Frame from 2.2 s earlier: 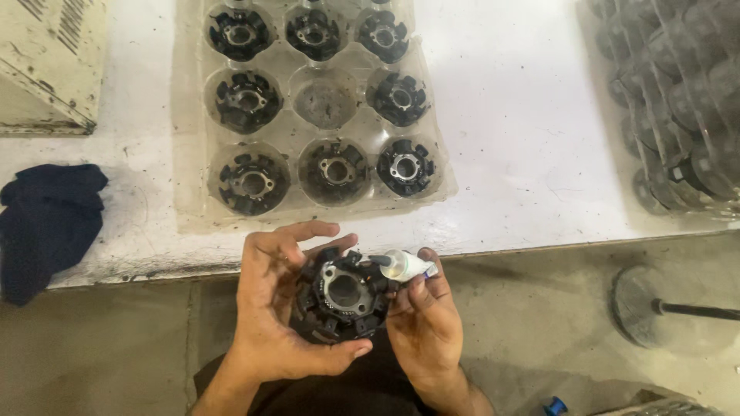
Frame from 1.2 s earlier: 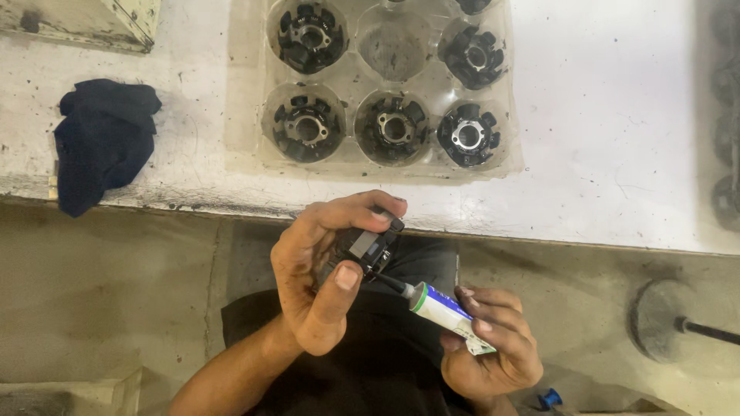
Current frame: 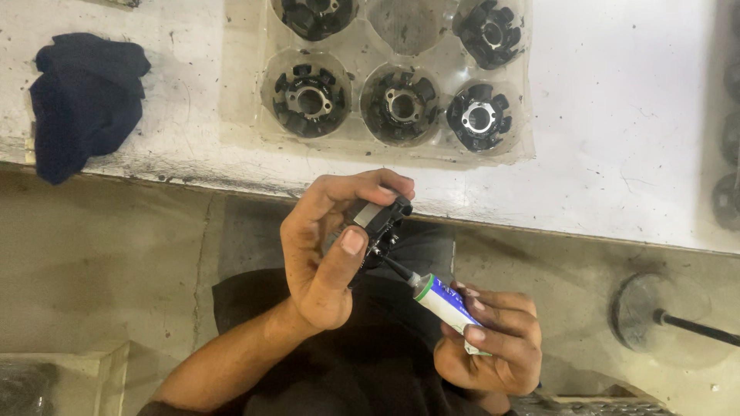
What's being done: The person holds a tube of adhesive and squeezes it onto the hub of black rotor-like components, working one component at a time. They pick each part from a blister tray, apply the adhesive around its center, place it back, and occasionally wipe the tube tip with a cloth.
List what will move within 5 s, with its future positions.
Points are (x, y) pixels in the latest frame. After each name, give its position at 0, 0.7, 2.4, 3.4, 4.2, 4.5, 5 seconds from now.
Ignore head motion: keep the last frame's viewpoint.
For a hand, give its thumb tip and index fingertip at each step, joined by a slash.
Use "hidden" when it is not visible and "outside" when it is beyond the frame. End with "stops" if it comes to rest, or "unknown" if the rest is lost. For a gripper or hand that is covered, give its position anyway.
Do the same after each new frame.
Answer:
white adhesive tube with black nozzle: (445, 304) (461, 300) (481, 274) (513, 246) (437, 251) (437, 296) (439, 299)
black rotor with metal hub: (370, 231) (368, 232) hidden (401, 15) stops
black rotor with metal hub: (402, 106) (402, 106) (402, 106) (397, 241) (355, 205) (372, 225) (374, 229)
left hand: (358, 235)/(379, 203) (303, 198)/(367, 184) (414, 16)/(406, 17) (390, 297)/(376, 209) (304, 216)/(356, 145) (336, 243)/(375, 208) (357, 251)/(387, 220)
right hand: (448, 305)/(477, 324) (463, 307)/(496, 318) (496, 287)/(516, 283) (523, 268)/(540, 250) (439, 270)/(466, 259) (447, 307)/(480, 306) (439, 304)/(474, 320)

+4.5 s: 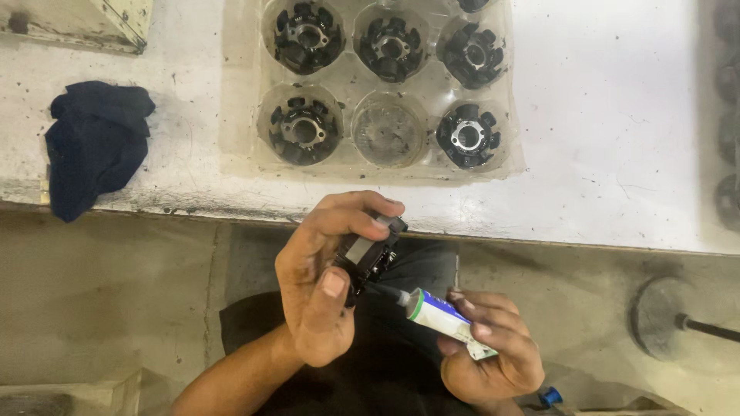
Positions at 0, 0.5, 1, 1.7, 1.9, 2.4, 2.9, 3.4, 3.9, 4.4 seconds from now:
white adhesive tube with black nozzle: (441, 315) (442, 319) (447, 324) (465, 312) (450, 304) (451, 302) (501, 299) (522, 288) (545, 263) (513, 255)
black rotor with metal hub: (368, 254) (370, 257) (374, 259) (361, 245) (365, 246) (363, 240) (360, 165) (409, 149) (382, 127) (382, 127)
black rotor with metal hub: (467, 136) (467, 136) (467, 136) (467, 136) (467, 136) (467, 136) (467, 136) (467, 136) (481, 160) (463, 255)
left hand: (335, 272)/(372, 235) (355, 279)/(384, 246) (353, 270)/(382, 243) (310, 222)/(354, 194) (314, 221)/(360, 199) (314, 215)/(361, 200) (318, 126)/(358, 121) (412, 114)/(438, 93) (502, 193)/(478, 156) (474, 302)/(440, 209)
right hand: (451, 326)/(483, 324) (443, 323)/(478, 338) (450, 325)/(480, 345) (467, 316)/(502, 331) (450, 308)/(485, 324) (452, 302)/(485, 320) (511, 315)/(542, 313) (539, 304)/(556, 293) (562, 281)/(567, 264) (525, 274)/(512, 245)

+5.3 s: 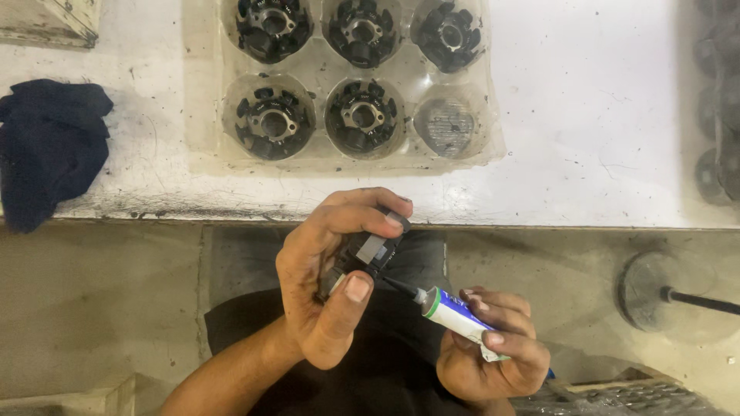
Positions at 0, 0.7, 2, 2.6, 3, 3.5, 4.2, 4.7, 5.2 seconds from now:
white adhesive tube with black nozzle: (456, 317) (442, 315) (465, 307) (455, 305) (446, 301) (488, 308) (491, 287) (484, 289) (474, 292)
black rotor with metal hub: (364, 254) (365, 244) (363, 241) (361, 239) (362, 237) (419, 96) (449, 122) stops
left hand: (364, 277)/(383, 231) (365, 264)/(386, 226) (317, 223)/(359, 190) (316, 217)/(362, 197) (315, 210)/(364, 195) (404, 45)/(416, 55) (451, 58)/(455, 29) (449, 37)/(471, 22) (446, 38)/(441, 3)
right hand: (461, 318)/(494, 330) (446, 313)/(475, 333) (464, 307)/(502, 326) (456, 305)/(489, 325) (449, 302)/(483, 320) (498, 322)/(531, 322) (501, 301)/(528, 297) (494, 303)/(519, 298) (484, 306)/(509, 300)

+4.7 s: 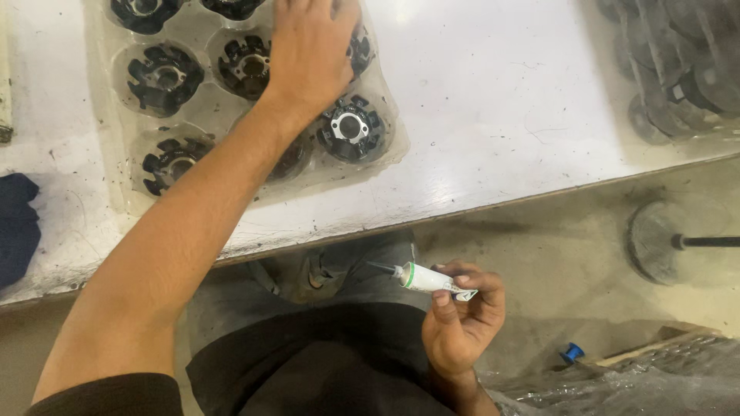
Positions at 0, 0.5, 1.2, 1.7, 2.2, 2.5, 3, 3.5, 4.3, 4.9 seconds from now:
white adhesive tube with black nozzle: (429, 280) (421, 285) (479, 244) (437, 218) (380, 256) (394, 269) (385, 310) (385, 311) (400, 310) (393, 305)
black rotor with metal hub: (358, 51) (358, 51) (382, 118) (361, 229) (283, 233) (262, 259) (262, 258) (266, 254) (258, 259) (277, 257)
left hand: (339, 51)/(352, 33) (348, 51)/(334, 22) (371, 125)/(369, 131) (373, 257)/(348, 204) (219, 225)/(284, 168) (207, 258)/(268, 212) (236, 275)/(276, 234) (246, 266)/(282, 228) (209, 253)/(256, 206) (237, 239)/(281, 214)
right hand: (441, 291)/(464, 281) (433, 296)/(456, 285) (490, 260)/(504, 241) (454, 235)/(452, 215) (398, 266)/(407, 246) (403, 288)/(430, 275) (390, 307)/(416, 323) (391, 307)/(413, 326) (401, 313)/(437, 327) (392, 308)/(422, 322)

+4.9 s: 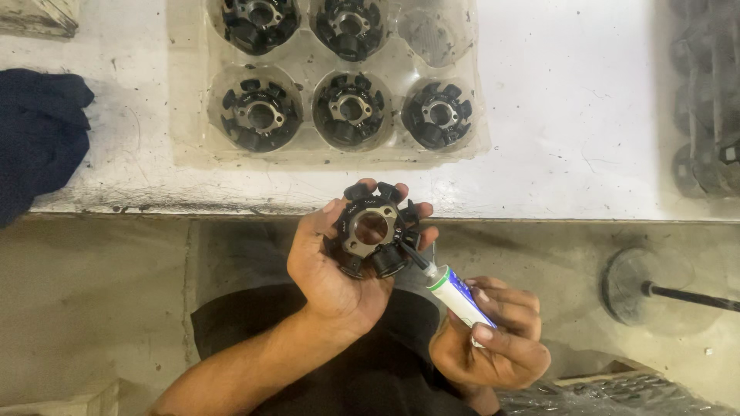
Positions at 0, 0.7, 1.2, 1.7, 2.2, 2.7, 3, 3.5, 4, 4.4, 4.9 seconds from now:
white adhesive tube with black nozzle: (459, 298) (504, 284) (471, 270) (456, 264) (481, 252) (437, 270) (435, 294) (436, 295) (439, 298) (448, 283) (442, 283)
black rotor with metal hub: (371, 229) (397, 75) (441, 36) (429, 26) stops
black rotor with metal hub: outside outside outside outside outside (334, 193) (335, 236) (341, 226) (343, 227) (338, 221) (348, 223)
left hand: (331, 202)/(374, 187) (368, 24)/(393, 39) (419, 9)/outside outside (336, 15)/(324, 22) (296, 195)/(341, 133) (316, 262)/(358, 214) (329, 231)/(372, 201) (324, 224)/(366, 196) (300, 204)/(337, 167) (307, 203)/(349, 179)
right hand: (456, 301)/(489, 320) (507, 295)/(544, 303) (475, 281)/(505, 283) (460, 276)/(486, 275) (488, 269)/(508, 258) (438, 276)/(477, 283) (434, 292)/(472, 308) (433, 288)/(464, 318) (443, 290)/(471, 317) (446, 288)/(486, 305) (441, 285)/(478, 304)

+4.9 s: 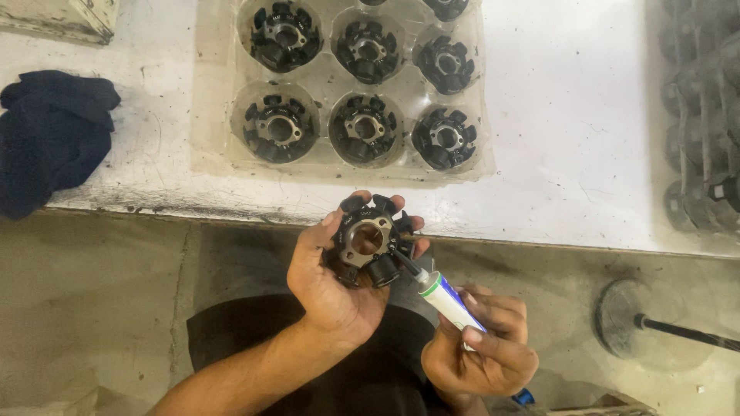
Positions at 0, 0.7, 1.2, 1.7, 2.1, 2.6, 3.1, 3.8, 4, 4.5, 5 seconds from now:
white adhesive tube with black nozzle: (449, 303) (445, 293) (446, 286) (425, 276) (417, 269) (414, 279) (471, 206) outside outside (555, 127) (458, 219)
black rotor with metal hub: (368, 239) (360, 231) outside outside outside stops
black rotor with metal hub: outside outside outside outside outside outside outside outside outside (381, 29) (402, 223)
left hand: (327, 218)/(366, 198) (318, 202)/(363, 188) outside outside outside outside (189, 2)/outside outside outside (299, 30)/(318, 17) (414, 222)/(404, 186)
right hand: (447, 304)/(483, 324) (446, 301)/(479, 316) (446, 297)/(473, 301) (425, 285)/(446, 287) (419, 278)/(439, 277) (416, 290)/(437, 292) (477, 220)/(505, 223) outside outside (565, 152)/(595, 146) (462, 228)/(488, 235)

